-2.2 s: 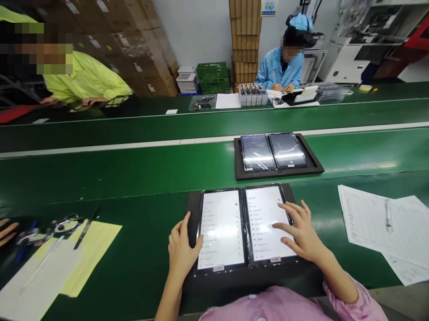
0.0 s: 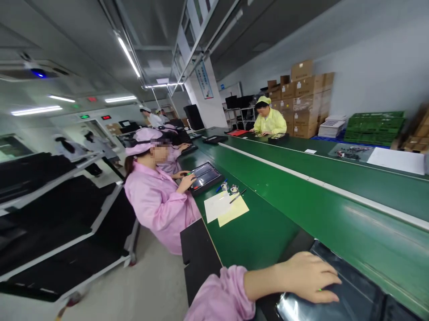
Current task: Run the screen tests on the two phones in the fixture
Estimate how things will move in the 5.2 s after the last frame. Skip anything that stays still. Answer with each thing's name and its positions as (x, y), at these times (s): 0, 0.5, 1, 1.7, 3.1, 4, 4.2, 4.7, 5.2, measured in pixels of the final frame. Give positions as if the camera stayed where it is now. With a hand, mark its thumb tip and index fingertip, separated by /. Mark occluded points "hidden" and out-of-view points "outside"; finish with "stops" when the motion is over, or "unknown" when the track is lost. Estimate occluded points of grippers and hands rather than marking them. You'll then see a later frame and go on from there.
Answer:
left hand: (341, 304)/(341, 281) outside/(395, 307) outside/(393, 301) (366, 274)/(355, 271) (369, 275)/(358, 277) (364, 276)/(374, 279) (350, 271)/(374, 272) (334, 284)/(372, 272) (332, 294)/(373, 280)

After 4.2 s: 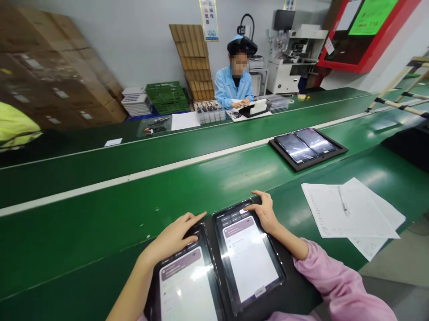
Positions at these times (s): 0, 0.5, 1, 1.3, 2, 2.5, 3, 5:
left hand: (196, 233)/(206, 213) (195, 255)/(206, 215) (196, 265)/(206, 221) (197, 284)/(210, 223) (193, 269)/(210, 246) (195, 270)/(209, 241) (198, 268)/(210, 240) outside/(144, 282)
right hand: (254, 206)/(245, 211) (246, 227)/(243, 199) (263, 227)/(256, 227) (264, 234)/(257, 239) (264, 222)/(263, 218) (264, 222)/(263, 217) (264, 222)/(261, 211) unknown

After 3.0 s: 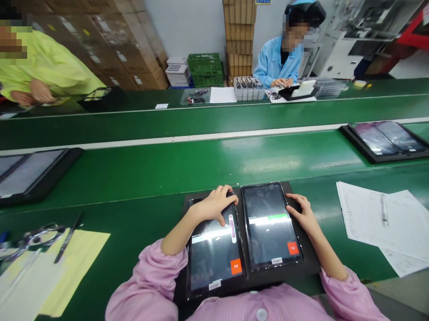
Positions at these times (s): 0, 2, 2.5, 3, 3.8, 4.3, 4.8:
left hand: (223, 224)/(235, 206) (196, 273)/(181, 220) unknown

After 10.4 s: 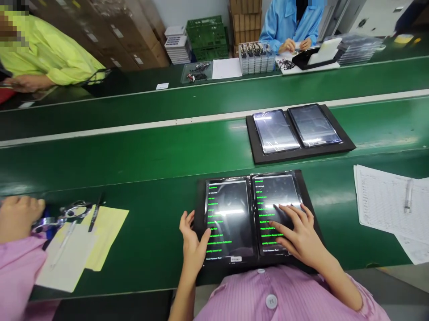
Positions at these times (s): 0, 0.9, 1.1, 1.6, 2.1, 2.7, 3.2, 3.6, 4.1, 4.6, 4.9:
left hand: (207, 225)/(185, 211) (214, 237)/(214, 218) (215, 238)/(211, 215) (253, 205)/(250, 185) (256, 218)/(249, 200) (236, 190)/(231, 185) (246, 173)/(246, 181) (245, 174)/(244, 182) (250, 178)/(242, 183) (250, 181)/(249, 181) (247, 179)/(248, 179)
right hand: (275, 233)/(270, 223) (279, 226)/(275, 214) (280, 225)/(276, 211) (284, 178)/(275, 172) (289, 178)/(279, 180) (293, 175)/(282, 180) (294, 174)/(282, 179) (294, 173)/(282, 177) (295, 172)/(283, 178) (292, 175)/(288, 176) (316, 168)/(293, 169)

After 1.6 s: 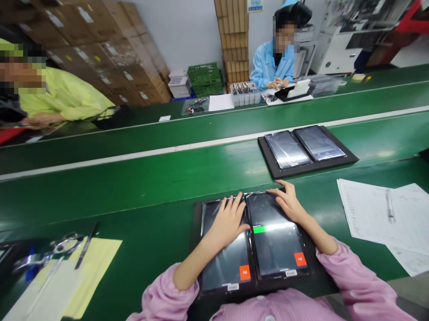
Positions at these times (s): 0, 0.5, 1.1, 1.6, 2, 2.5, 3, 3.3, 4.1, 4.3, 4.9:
left hand: (249, 225)/(245, 205) (253, 238)/(245, 220) (231, 210)/(226, 205) (240, 193)/(241, 201) (239, 194)/(240, 201) (244, 197)/(237, 202) (245, 200)/(244, 200) (241, 199)/(243, 198) (228, 224)/(236, 196) (228, 224)/(240, 193) (234, 241)/(244, 199)
right hand: (276, 195)/(267, 190) (279, 195)/(272, 197) (284, 192)/(275, 197) (284, 191)/(274, 196) (284, 190)/(274, 195) (285, 189)/(275, 195) (284, 192)/(281, 193) (301, 184)/(282, 186) (280, 196)/(279, 184) (274, 214)/(276, 183) (279, 218)/(281, 190)

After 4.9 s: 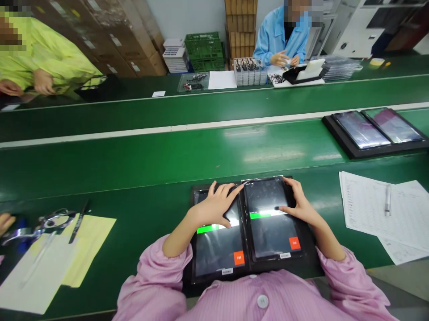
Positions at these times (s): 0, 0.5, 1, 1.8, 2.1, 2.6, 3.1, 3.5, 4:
left hand: (230, 226)/(243, 186) (229, 217)/(241, 200) (229, 218)/(240, 201) (195, 207)/(204, 189) (198, 200)/(200, 192) (200, 200)/(200, 192) (197, 230)/(191, 212) (198, 265)/(190, 231) (195, 261)/(186, 226)
right hand: (277, 206)/(281, 179) (287, 197)/(288, 191) (288, 197)/(288, 194) (287, 196)/(288, 187) (279, 190)/(280, 177) (243, 194)/(243, 181) (268, 224)/(263, 217) (261, 272)/(251, 259) (253, 261)/(249, 256)

